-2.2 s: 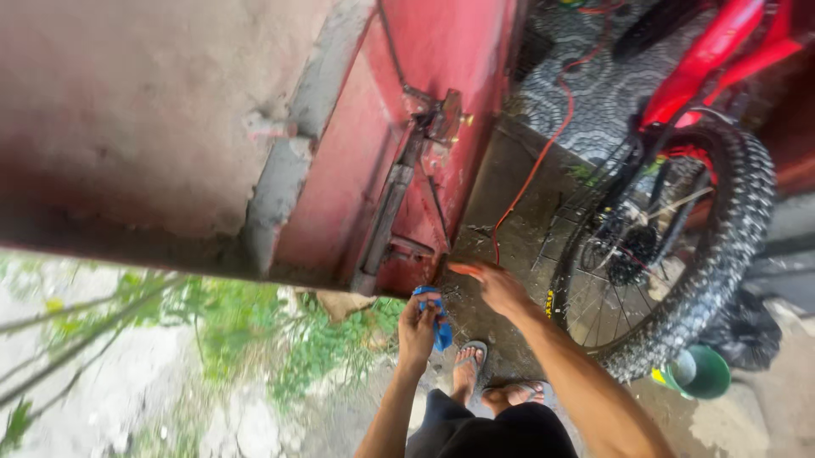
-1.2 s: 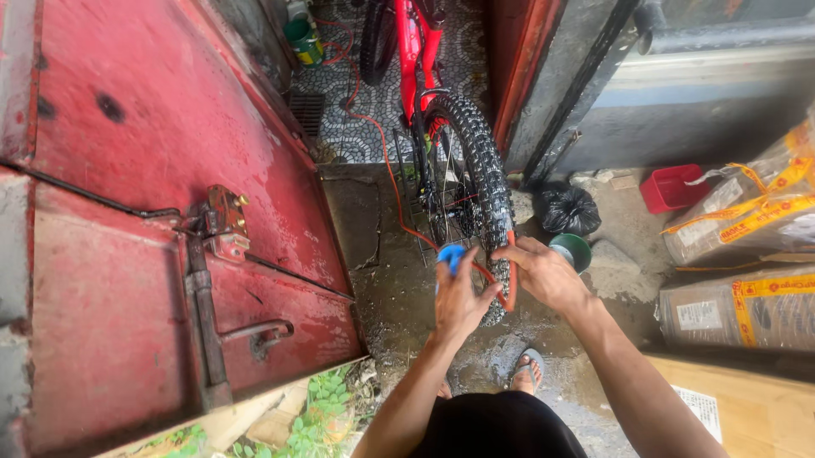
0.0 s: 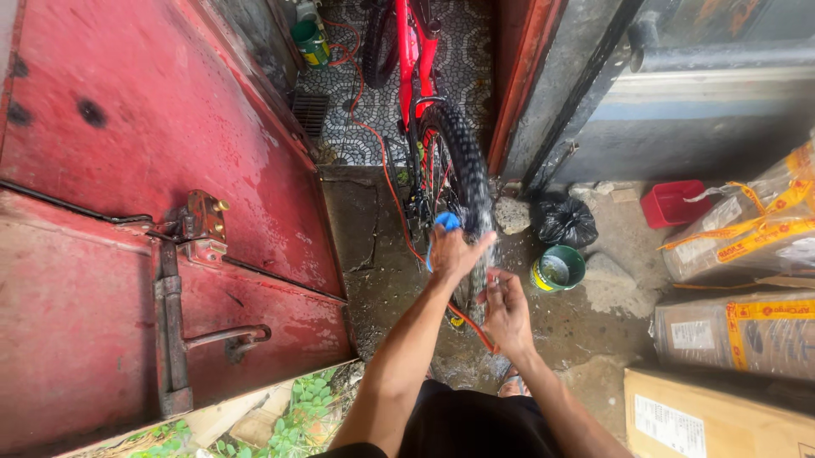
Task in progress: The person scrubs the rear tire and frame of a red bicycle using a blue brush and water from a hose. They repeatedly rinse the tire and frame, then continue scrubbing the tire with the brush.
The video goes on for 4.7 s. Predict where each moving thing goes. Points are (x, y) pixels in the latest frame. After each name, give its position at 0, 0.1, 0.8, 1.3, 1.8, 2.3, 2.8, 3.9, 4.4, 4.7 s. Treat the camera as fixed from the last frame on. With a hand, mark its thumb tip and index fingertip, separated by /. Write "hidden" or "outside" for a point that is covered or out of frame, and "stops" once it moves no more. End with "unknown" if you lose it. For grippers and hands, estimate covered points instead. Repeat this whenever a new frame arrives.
blue scrub brush: (443, 229) (443, 254) (441, 250) (438, 250) (438, 256) (437, 275) (435, 278) (435, 272) (405, 293) (402, 304)
orange water hose: (415, 253) (414, 253) (410, 253) (410, 256) (412, 257) (412, 257) (411, 256) (386, 237) (376, 256) (386, 254)
bicycle rear wheel with knobby tire: (456, 206) (458, 210) (456, 209) (454, 210) (451, 211) (453, 214) (448, 213) (450, 218) (443, 222) (443, 222)
left hand: (493, 239)/(460, 238) (494, 259)/(459, 252) (487, 257)/(458, 255) (487, 260)/(457, 250) (486, 261)/(456, 265) (487, 279)/(452, 267) (484, 279)/(453, 266) (420, 250)/(422, 238) (400, 259)/(404, 252) (407, 269)/(411, 268)
right hand: (493, 287)/(488, 274) (496, 276)/(491, 264) (489, 272)/(482, 264) (490, 277)/(484, 269) (492, 276)/(484, 268) (491, 274)/(485, 265) (488, 277)/(482, 269) (418, 310)/(410, 305) (459, 302)/(458, 300) (455, 305)/(453, 300)

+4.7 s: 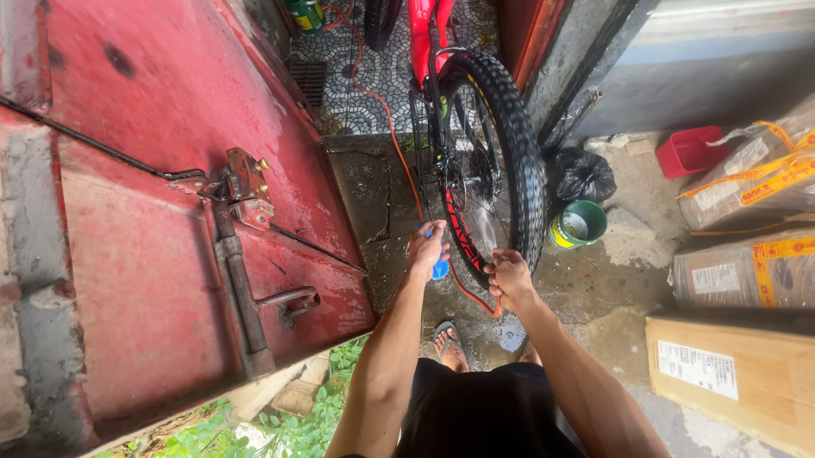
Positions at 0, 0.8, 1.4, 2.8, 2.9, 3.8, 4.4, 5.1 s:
blue scrub brush: (438, 262) (437, 252) (476, 183) (478, 201) (483, 187) (483, 119) (457, 152) (428, 191)
orange water hose: (419, 210) (424, 209) (473, 208) (453, 198) (451, 194) (480, 95) (511, 173) (448, 190)
bicycle rear wheel with knobby tire: (490, 169) (490, 169) (493, 156) (490, 170) (491, 170) (457, 142) stops
left hand: (442, 224)/(444, 224) (457, 233)/(455, 236) (530, 177)/(497, 192) (523, 197)/(499, 204) (513, 184)/(505, 191) (501, 118)/(488, 126) (477, 128)/(473, 155) (426, 160)/(424, 178)
right hand: (497, 257)/(495, 252) (495, 242)/(492, 241) (559, 240)/(551, 233) (562, 132)/(561, 126) (557, 130)/(557, 125) (496, 110)/(494, 108) (613, 223)/(606, 218) (585, 186)/(579, 176)

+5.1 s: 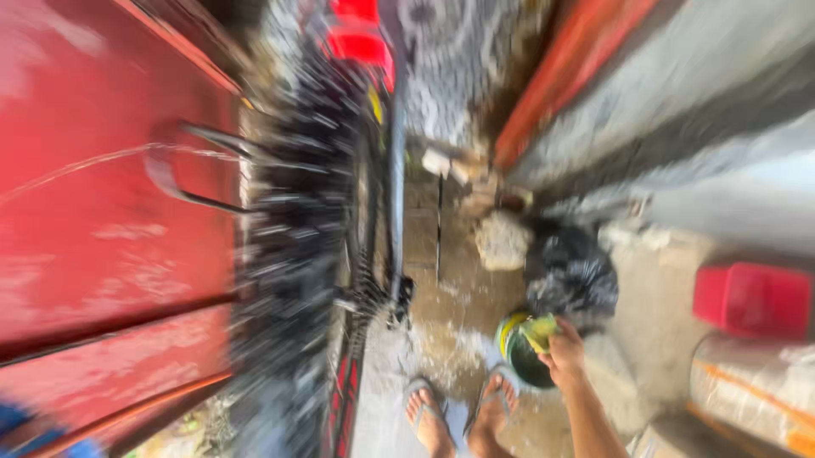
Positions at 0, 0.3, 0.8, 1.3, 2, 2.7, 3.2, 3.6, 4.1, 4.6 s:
blue scrub brush: (38, 435) (233, 243) (245, 191) (273, 119) (291, 45) (323, 32) (355, 13) (342, 23) (246, 77) (255, 75)
orange water hose: (140, 407) (214, 202) (232, 117) (255, 43) (338, 12) (361, 18) (390, 9) (385, 17) (356, 56) (350, 44)
yellow-green sponge: (539, 332) (489, 201) (453, 110) (412, 8) (419, 27) (413, 45) (427, 45) (436, 54) (435, 52) (406, 39)
left hand: (126, 338)/(152, 338) (235, 243)/(256, 252) (261, 186)/(267, 197) (311, 116)/(304, 133) (330, 38)/(308, 62) (356, 30)/(338, 48) (379, 14)/(365, 25) (363, 23)/(351, 38) (272, 73)/(267, 94) (278, 71)/(274, 88)
right hand: (549, 328)/(552, 309) (494, 210)/(497, 183) (427, 30)/(419, 29) (444, 28)/(421, 22) (436, 28)/(438, 15) (432, 31)/(424, 33) (449, 35)/(441, 38) (466, 41)/(450, 57) (464, 48)/(443, 67) (445, 39)/(436, 51)

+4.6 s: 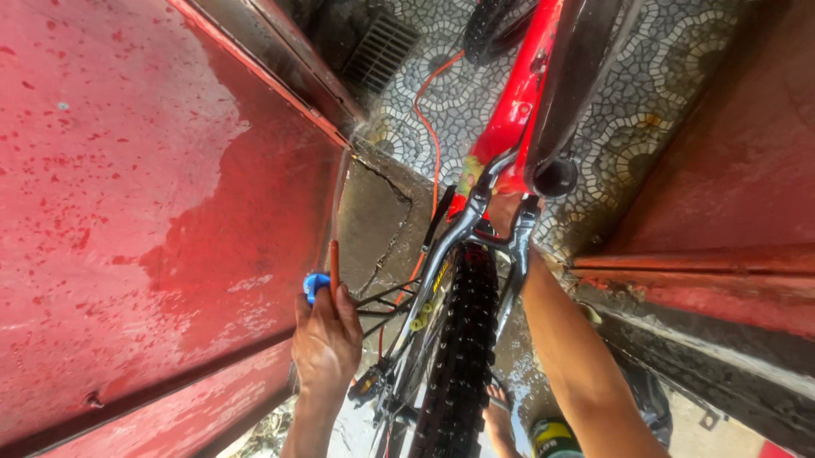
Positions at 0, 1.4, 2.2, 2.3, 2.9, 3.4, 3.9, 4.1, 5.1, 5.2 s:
blue scrub brush: (316, 288) (314, 280) (321, 307) (320, 309) (333, 313) (273, 306) outside outside outside outside
orange water hose: (422, 254) (384, 248) (299, 317) (295, 317) (304, 320) (291, 280) outside outside outside outside
yellow-green sponge: (470, 174) (570, 162) (456, 204) (438, 194) (484, 224) (430, 370) outside outside hidden hidden
left hand: (341, 291)/(333, 294) (345, 289)/(336, 293) (359, 298)/(350, 304) (358, 299)/(350, 306) (370, 304)/(362, 313) (310, 326)/(304, 314) outside outside outside outside
right hand: (514, 185)/(501, 190) (529, 174)/(547, 156) (458, 201)/(454, 194) (453, 195)/(445, 189) (456, 203)/(467, 193) (460, 355)/(422, 353) outside outside outside outside

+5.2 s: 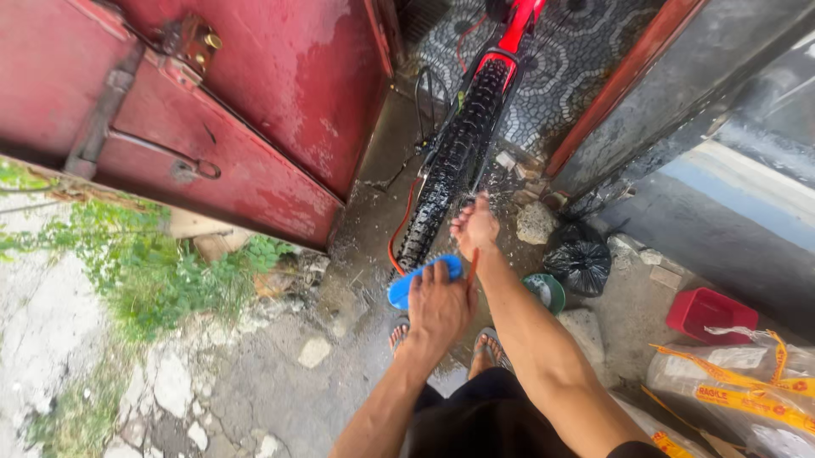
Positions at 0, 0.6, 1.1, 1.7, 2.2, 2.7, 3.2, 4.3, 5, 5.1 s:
blue scrub brush: (424, 279) (381, 266) (392, 241) (417, 273) (434, 235) (454, 227) (439, 235) (402, 286) (412, 276) (413, 275)
orange water hose: (397, 232) (362, 226) (362, 214) (415, 238) (434, 354) (449, 352) (438, 346) (401, 266) (401, 241) (397, 232)
bicycle rear wheel with knobby tire: (450, 169) (450, 169) (461, 171) (493, 180) (493, 165) (508, 178) (504, 178) (467, 208) (412, 245) (412, 245)
left hand: (472, 290)/(457, 289) (409, 280)/(407, 265) (448, 274)/(412, 245) (471, 309)/(435, 266) (492, 266)/(455, 250) (510, 264)/(474, 243) (490, 274)/(452, 236) (444, 309)/(422, 291) (423, 266)/(421, 251) (420, 269)/(427, 252)
right hand: (479, 194)/(467, 210) (419, 242)/(425, 230) (409, 299)/(412, 285) (455, 337)/(457, 326) (460, 328)/(465, 316) (481, 329)/(485, 317) (473, 314)/(474, 305) (439, 340)/(441, 332) (377, 348)/(375, 338) (381, 337)/(380, 328)

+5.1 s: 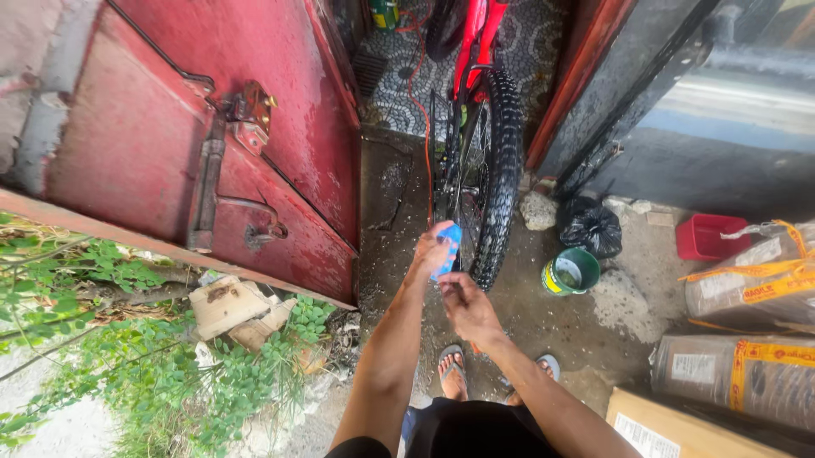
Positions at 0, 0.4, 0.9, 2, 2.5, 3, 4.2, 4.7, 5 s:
blue scrub brush: (447, 249) (433, 245) (384, 261) (418, 257) (419, 258) (422, 259) (418, 260) (404, 261) (402, 263)
orange water hose: (429, 191) (439, 276) (407, 219) (402, 211) (411, 205) (420, 203) (421, 202) (401, 195) (391, 190)
left hand: (452, 241)/(452, 225) (437, 246)/(439, 241) (386, 260)/(386, 256) (425, 259)/(425, 258) (426, 260)/(425, 258) (429, 261)/(429, 259) (424, 262)/(423, 261) (410, 264)/(409, 262) (407, 266)/(406, 264)
right hand: (445, 289)/(440, 283) (480, 212)/(478, 209) (498, 101)/(502, 98) (506, 57)/(511, 50) (545, 36)/(546, 31) (550, 40)/(553, 35) (577, 35)/(579, 27) outside outside

